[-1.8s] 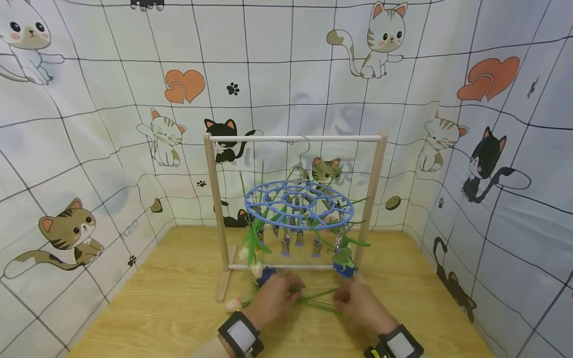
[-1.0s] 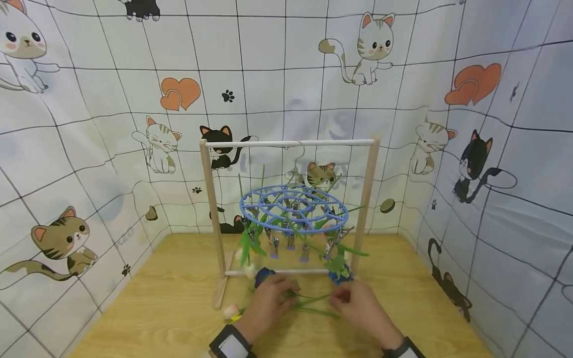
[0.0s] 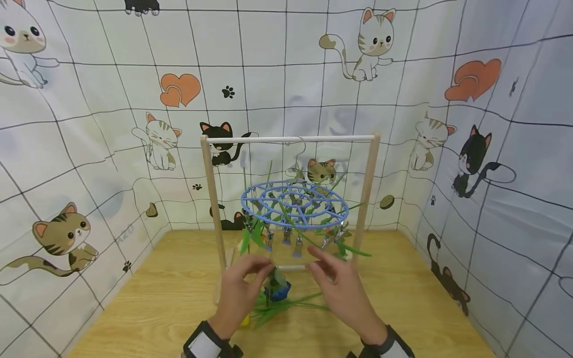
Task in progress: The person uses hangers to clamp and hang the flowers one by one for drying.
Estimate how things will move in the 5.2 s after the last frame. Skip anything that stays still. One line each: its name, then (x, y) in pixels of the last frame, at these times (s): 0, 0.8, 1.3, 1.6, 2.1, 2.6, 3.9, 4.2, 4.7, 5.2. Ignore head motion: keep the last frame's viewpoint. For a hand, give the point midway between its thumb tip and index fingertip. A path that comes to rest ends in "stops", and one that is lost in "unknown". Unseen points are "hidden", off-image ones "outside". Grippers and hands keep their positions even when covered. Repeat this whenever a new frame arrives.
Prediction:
blue rose: (276, 282) (286, 276) (294, 276) (300, 276) (314, 269) (316, 267) (330, 262) (333, 255) stops
pale pink-white tulip: (286, 304) (286, 304) (286, 304) (286, 304) (286, 304) (286, 304) (286, 304) (286, 304) (294, 280) (302, 286)
left hand: (275, 267) (282, 254) (289, 253) (294, 253) (296, 252) (299, 250) (285, 291) (289, 299) (290, 307) (296, 314)
right hand: (313, 257) (313, 242) (319, 242) (321, 242) (319, 240) (315, 241) (334, 235) (341, 233) (353, 241) (352, 253)

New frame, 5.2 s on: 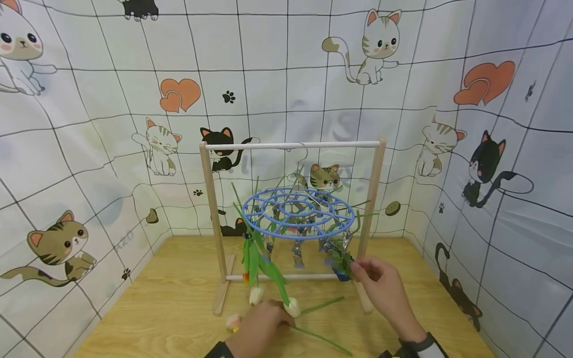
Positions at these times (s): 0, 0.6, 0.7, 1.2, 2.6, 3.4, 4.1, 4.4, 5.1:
pale pink-white tulip: (295, 328) (302, 327) (302, 322) (273, 277) (293, 276) (313, 270) (327, 271) (332, 267) (346, 270)
yellow tulip: (304, 311) (304, 311) (304, 311) (304, 311) (304, 311) (304, 311) (304, 311) (304, 311) (297, 325)
left hand: (297, 327) (304, 329) (303, 323) (281, 280) (296, 265) (310, 260) (300, 285) (294, 309) (285, 336)
right hand: (356, 264) (349, 258) (348, 258) (344, 257) (324, 251) (319, 254) (329, 253) (335, 248) (347, 252)

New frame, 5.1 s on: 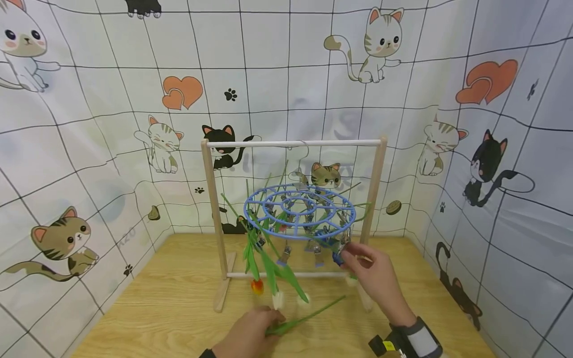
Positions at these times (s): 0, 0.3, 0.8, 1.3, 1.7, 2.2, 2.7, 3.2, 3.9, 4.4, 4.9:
yellow tulip: (297, 321) (297, 323) (303, 326) (306, 321) (311, 313) (325, 298) (324, 290) (308, 283) (293, 279) (284, 280) (275, 279)
left hand: (285, 333) (285, 335) (285, 335) (291, 334) (291, 332) (285, 330) (293, 305) (312, 284) (298, 276) (287, 273) (277, 269)
right hand: (348, 250) (355, 253) (357, 271) (353, 289) (354, 279) (360, 265) (346, 260) (320, 264) (312, 253) (313, 246) (322, 244)

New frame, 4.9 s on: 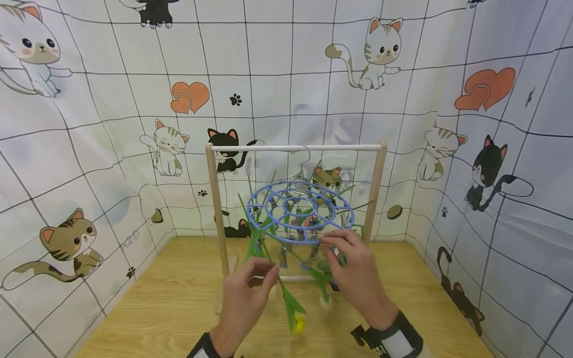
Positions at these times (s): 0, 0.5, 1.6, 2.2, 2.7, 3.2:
yellow tulip: (279, 276) (285, 267) (304, 270) (305, 266) (311, 263) hidden
left hand: (280, 270) (282, 263) (302, 268) (305, 265) (306, 260) unknown
right hand: (325, 246) (355, 238) (334, 244) (329, 251) (330, 250) unknown

